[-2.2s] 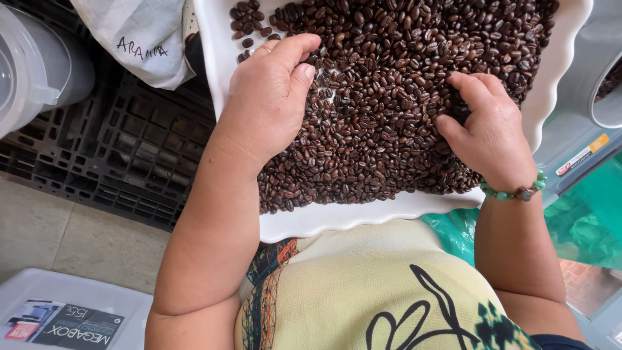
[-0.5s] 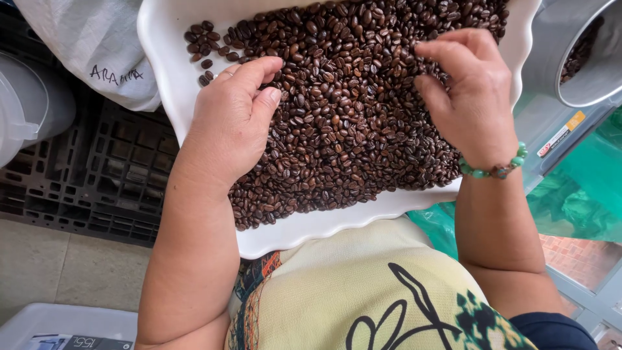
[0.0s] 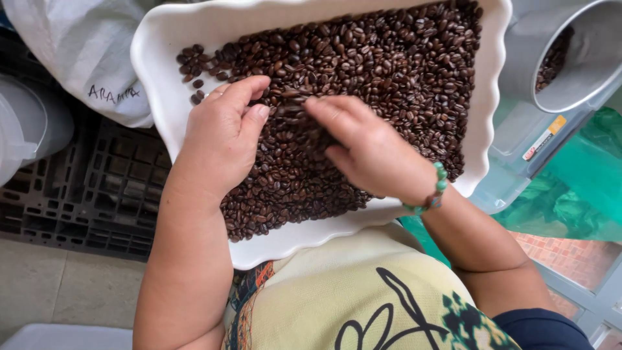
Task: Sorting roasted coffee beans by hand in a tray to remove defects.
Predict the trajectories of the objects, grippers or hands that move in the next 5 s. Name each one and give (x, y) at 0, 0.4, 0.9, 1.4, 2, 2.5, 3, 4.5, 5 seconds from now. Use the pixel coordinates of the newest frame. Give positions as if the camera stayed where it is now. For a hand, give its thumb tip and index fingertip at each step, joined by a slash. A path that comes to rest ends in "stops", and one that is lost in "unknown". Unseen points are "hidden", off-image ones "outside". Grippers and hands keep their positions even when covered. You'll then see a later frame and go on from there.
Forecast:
pile of roasted coffee beans: (340, 107) (337, 116) (345, 114) (347, 111) (335, 122) (336, 118) (346, 125) (337, 118) (337, 118)
left hand: (262, 108)/(267, 80) (262, 110)/(266, 80) (262, 115)/(267, 77) (260, 115)/(271, 79) (264, 119)/(270, 80) (269, 122)/(271, 82) stops
right hand: (335, 148)/(311, 102) (358, 163)/(339, 150) (339, 172)/(322, 161) (315, 165)/(285, 158) (321, 105)/(301, 87) (381, 131)/(371, 126) (370, 213)/(349, 210) (343, 113)/(344, 114) (403, 111)/(402, 123)

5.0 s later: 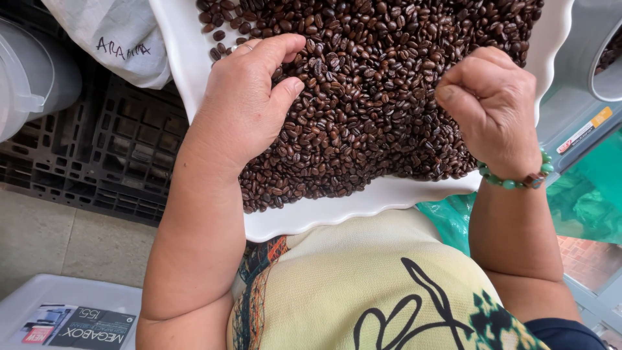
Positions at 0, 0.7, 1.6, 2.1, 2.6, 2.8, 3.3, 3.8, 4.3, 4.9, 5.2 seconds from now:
white scalloped tray: (357, 78) (357, 78) (357, 78) (357, 78) (357, 78) (357, 78) (357, 78) (357, 78) (343, 83) (342, 83) (354, 78)
left hand: (296, 85)/(302, 40) (296, 83)/(303, 42) (295, 80)/(302, 40) (295, 82)/(301, 40) (296, 83)/(303, 42) (296, 84)/(303, 42) (297, 84)/(303, 43) (297, 84)/(303, 43) (302, 85)/(311, 45) (317, 95)/(318, 55) (318, 109)/(315, 63)
right hand: (446, 85)/(442, 99) (456, 87)/(452, 90) outside outside (424, 65)/(421, 49) (420, 66)/(416, 50) (522, 41)/(512, 54) outside (529, 106)/(525, 105) (529, 99)/(540, 78) (531, 99)/(545, 78)

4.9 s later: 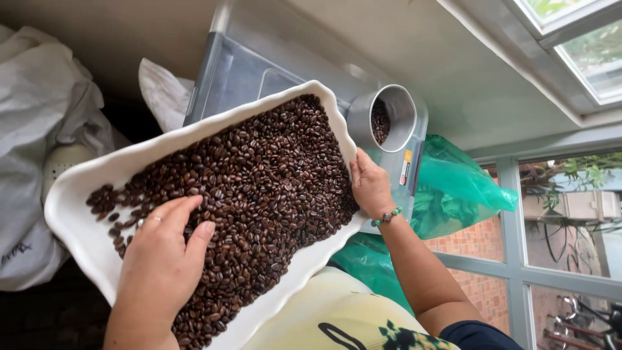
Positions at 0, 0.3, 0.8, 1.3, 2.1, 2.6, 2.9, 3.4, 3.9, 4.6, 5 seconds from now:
white scalloped tray: (222, 209) (225, 206) (226, 204) (225, 187) (241, 199) stops
pile of roasted coffee beans: (243, 204) (244, 199) (247, 201) (249, 184) (262, 194) (259, 197) (261, 202) (255, 198) stops
left hand: (208, 224)/(197, 197) (214, 233)/(198, 203) (224, 243)/(205, 211) (244, 222)/(228, 189) (241, 144)/(244, 116) (244, 127)/(233, 118) (231, 117)/(237, 124) (226, 116)/(240, 125) stops
right hand: (354, 163)/(352, 149) (354, 162)/(353, 149) (348, 159)/(348, 145) (342, 144)/(339, 127) (345, 132)/(345, 113) (258, 120)/(261, 108) (261, 207)/(246, 179) (311, 160)/(309, 130) (302, 165)/(286, 138) (247, 235)/(225, 191) (247, 241)/(229, 196)

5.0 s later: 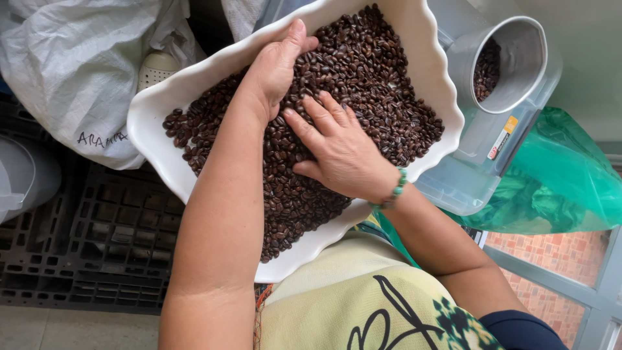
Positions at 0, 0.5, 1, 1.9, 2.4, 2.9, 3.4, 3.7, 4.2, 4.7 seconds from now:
left hand: (300, 23)/(322, 42) (301, 27)/(313, 35) (303, 29)/(315, 34) (307, 33)/(321, 48) (307, 33)/(319, 47) (303, 31)/(313, 46) (308, 33)/(321, 50) (311, 33)/(331, 58) (352, 53)/(372, 55) (313, 28)/(316, 34)
right hand: (296, 168)/(289, 115) (364, 56)/(361, 46) (362, 65)/(355, 53) (328, 93)/(323, 78) (314, 99)/(311, 89) (356, 64)/(356, 67) (354, 68)/(353, 72) (355, 70)/(354, 70) (402, 47)/(398, 34) (378, 75)/(369, 54)

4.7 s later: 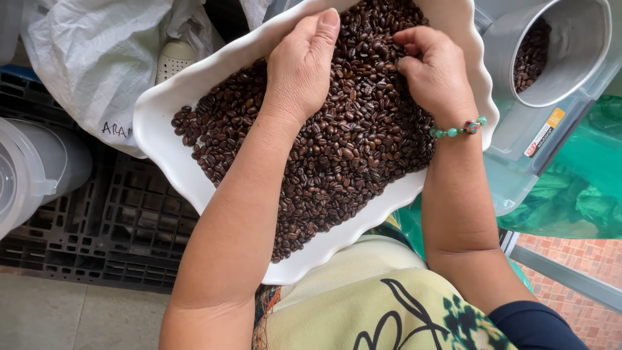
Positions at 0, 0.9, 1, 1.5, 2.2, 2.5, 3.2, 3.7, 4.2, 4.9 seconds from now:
left hand: (329, 12)/(335, 18) (343, 23)/(349, 51) (343, 24)/(350, 51) (343, 24)/(349, 51) (335, 19)/(346, 40) (333, 19)/(346, 39) (321, 32)/(333, 43) (304, 24)/(325, 38) (328, 10)/(340, 31) (326, 17)/(337, 35)
right hand: (405, 63)/(396, 39) (384, 78)/(377, 64) (366, 95)/(358, 86) (361, 94)/(359, 90) (544, 48)/(546, 36) (543, 48)/(544, 38) (443, 37)/(447, 15) (348, 67)/(349, 44) (326, 157)/(318, 87) (444, 112)/(442, 72)

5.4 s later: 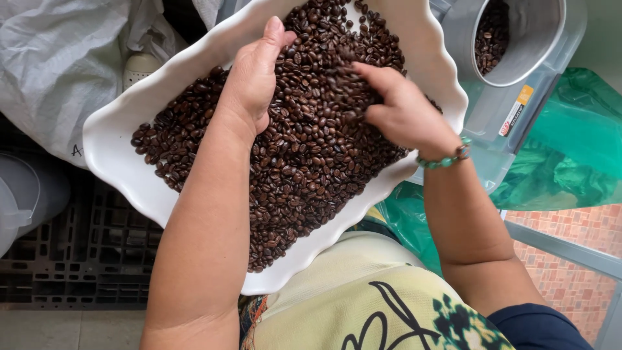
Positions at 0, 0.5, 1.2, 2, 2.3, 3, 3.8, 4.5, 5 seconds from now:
left hand: (275, 20)/(297, 36) (272, 18)/(297, 35) (269, 20)/(297, 36) (266, 14)/(297, 34) (264, 15)/(297, 33) (265, 18)/(298, 32) (265, 18)/(299, 37) (294, 28)/(298, 64) (307, 38)/(318, 26)
right hand: (374, 114)/(353, 65) (368, 127)/(339, 81) (393, 132)/(391, 71) (329, 137)/(288, 75) (307, 137)/(267, 105) (314, 136)/(295, 113) (359, 91)/(348, 74) (360, 85)/(353, 65) (337, 90)/(329, 62)

